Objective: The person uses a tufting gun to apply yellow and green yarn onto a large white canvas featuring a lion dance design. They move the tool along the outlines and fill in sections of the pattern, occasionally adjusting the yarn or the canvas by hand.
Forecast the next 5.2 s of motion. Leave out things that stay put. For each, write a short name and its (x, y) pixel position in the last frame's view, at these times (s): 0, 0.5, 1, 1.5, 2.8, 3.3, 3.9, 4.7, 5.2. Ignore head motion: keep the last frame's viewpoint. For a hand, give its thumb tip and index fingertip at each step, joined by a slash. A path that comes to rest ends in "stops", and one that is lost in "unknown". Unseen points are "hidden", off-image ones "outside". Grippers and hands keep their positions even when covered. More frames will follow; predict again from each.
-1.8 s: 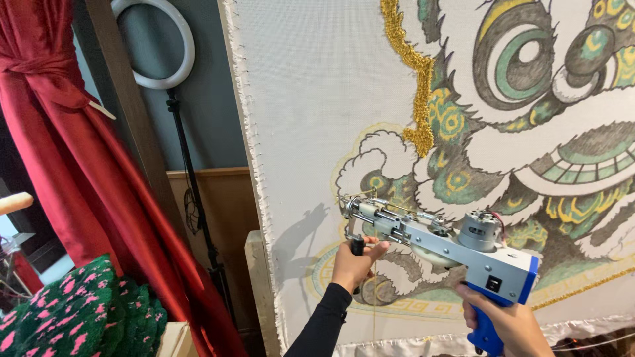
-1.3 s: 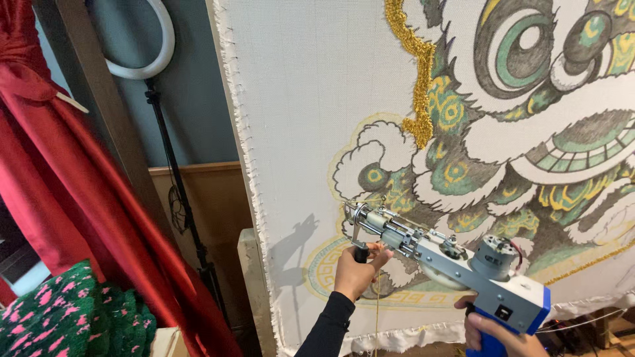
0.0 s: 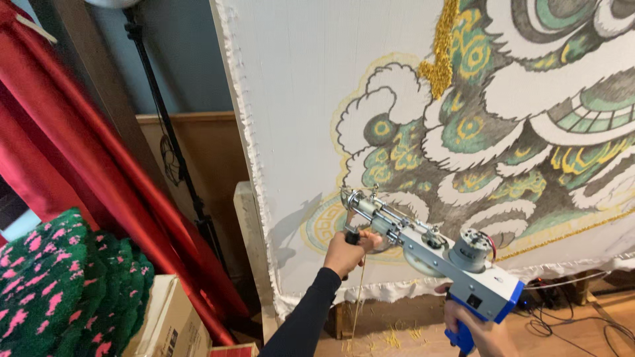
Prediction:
blue and silver tufting gun: (442, 261) (443, 256) (450, 245) (459, 246) (547, 258) (503, 238) (465, 231) (450, 248) (441, 256)
left hand: (380, 240)/(373, 243) (378, 238)/(366, 243) (380, 233)/(371, 241) (389, 231)/(374, 239) (454, 226)/(439, 232) (422, 222)/(410, 226) (398, 222)/(389, 229) (385, 241)/(375, 247) (379, 248)/(367, 254)
right hand: (451, 307)/(444, 290) (453, 298)/(445, 284) (462, 288)/(453, 274) (474, 290)/(469, 278) (557, 301)/(548, 304) (521, 283)/(502, 271) (485, 271)/(468, 258) (469, 291)/(457, 275) (461, 301)/(451, 286)

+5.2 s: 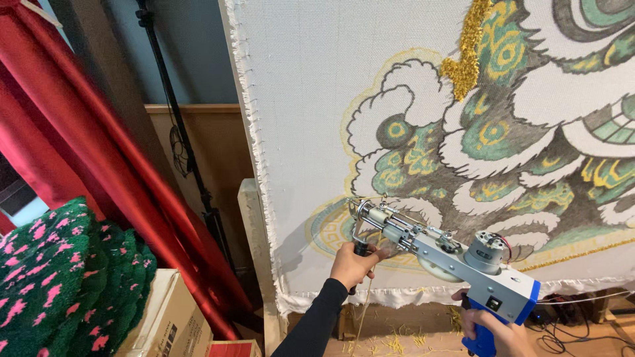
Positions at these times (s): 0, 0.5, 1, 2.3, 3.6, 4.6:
blue and silver tufting gun: (452, 265) (448, 264) (446, 263) (445, 266) (403, 255) (403, 254)
left hand: (387, 252)/(374, 256) (384, 250)/(372, 257) (383, 248)/(370, 256) (381, 250)/(368, 258) (352, 225)/(340, 233) (347, 220)/(334, 232)
right hand: (472, 315)/(462, 297) (463, 315)/(455, 297) (461, 316)/(453, 297) (460, 317)/(449, 303) (403, 294)/(411, 282) (399, 290)/(401, 289)

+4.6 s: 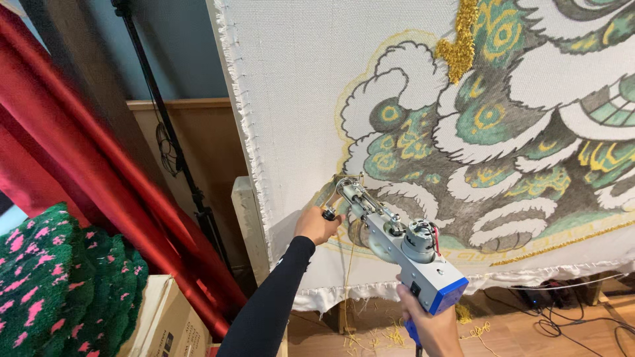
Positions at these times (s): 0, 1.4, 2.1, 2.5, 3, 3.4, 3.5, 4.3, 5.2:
blue and silver tufting gun: (406, 251) (399, 248) (398, 242) (405, 239) (410, 234) (414, 233) (414, 233) (420, 227) (423, 223)
left hand: (345, 217)/(333, 230) (345, 211)/(332, 224) (342, 209)/(330, 223) (342, 205)/(330, 220) (340, 201)/(329, 213) (340, 202)/(326, 211) (339, 202)/(326, 210) (340, 198)/(324, 204) (343, 196)/(326, 198)
right hand: (403, 289)/(405, 287) (401, 284)/(407, 274) (404, 279)/(411, 262) (409, 273)/(408, 275) (417, 267)/(406, 269) (427, 264)/(405, 269) (427, 263)/(404, 269) (443, 260)/(400, 270) (452, 256)/(408, 272)

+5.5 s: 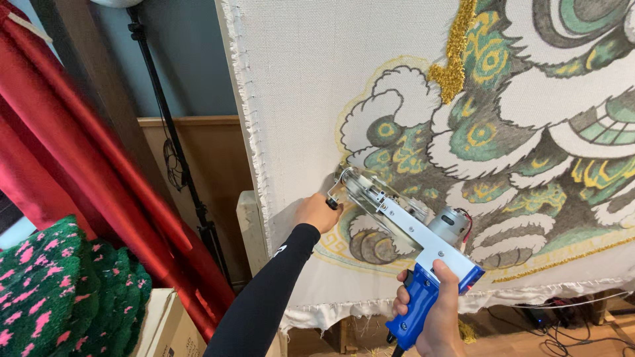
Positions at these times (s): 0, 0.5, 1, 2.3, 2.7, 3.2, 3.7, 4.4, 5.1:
blue and silver tufting gun: (418, 232) (415, 235) (408, 232) (423, 220) (424, 219) (424, 223) (415, 220) (410, 215) (419, 208)
left hand: (343, 206)/(329, 210) (346, 202)/(328, 209) (347, 202)/(338, 214) (344, 195)/(327, 201) (345, 195)/(329, 199) (351, 191)/(333, 202) (354, 186)/(337, 197) (347, 184)/(334, 198) (344, 179)/(329, 189)
right hand: (440, 261)/(402, 276) (421, 270)/(408, 272) (412, 271)/(419, 251) (450, 250)/(404, 264) (454, 249)/(409, 267) (438, 254)/(420, 262) (423, 264)/(433, 250) (417, 259)/(426, 247) (428, 243)/(426, 251)

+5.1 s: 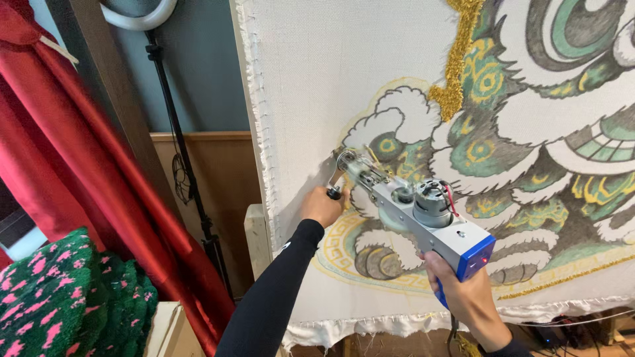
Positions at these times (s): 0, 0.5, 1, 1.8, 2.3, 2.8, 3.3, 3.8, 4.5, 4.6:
blue and silver tufting gun: (421, 221) (424, 216) (428, 206) (433, 198) (436, 189) (444, 187) (447, 180) (447, 181) (454, 180) (455, 178)
left hand: (349, 192)/(334, 201) (348, 185)/(331, 196) (348, 180)/(330, 189) (348, 175)/(330, 183) (348, 170)/(329, 178) (347, 169)/(332, 173) (349, 162)/(332, 168) (344, 165)/(332, 161) (351, 166)/(338, 160) (350, 165)/(338, 159)
right hand: (430, 254)/(428, 262) (433, 248)/(426, 255) (442, 235)/(425, 247) (456, 229)/(424, 242) (471, 217)/(425, 242) (481, 215)/(428, 239) (483, 209)/(432, 234) (492, 207)/(433, 231) (501, 205)/(443, 229) (502, 205)/(445, 228)

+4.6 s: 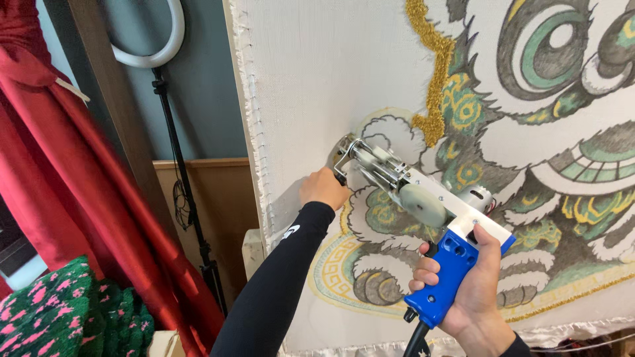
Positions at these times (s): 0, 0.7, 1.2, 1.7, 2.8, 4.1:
blue and silver tufting gun: (439, 200) (456, 193) (465, 183) (475, 177) (493, 180) (541, 270)
left hand: (342, 189)/(331, 183) (359, 179)/(345, 182) (370, 166)/(352, 174) (368, 166)/(355, 163) (383, 161)/(368, 158) (444, 247)/(442, 245)
right hand: (480, 225)/(429, 248) (497, 218)/(442, 243) (501, 208)/(451, 234) (524, 194)/(463, 220) (545, 200)/(480, 221) (626, 325)/(532, 319)

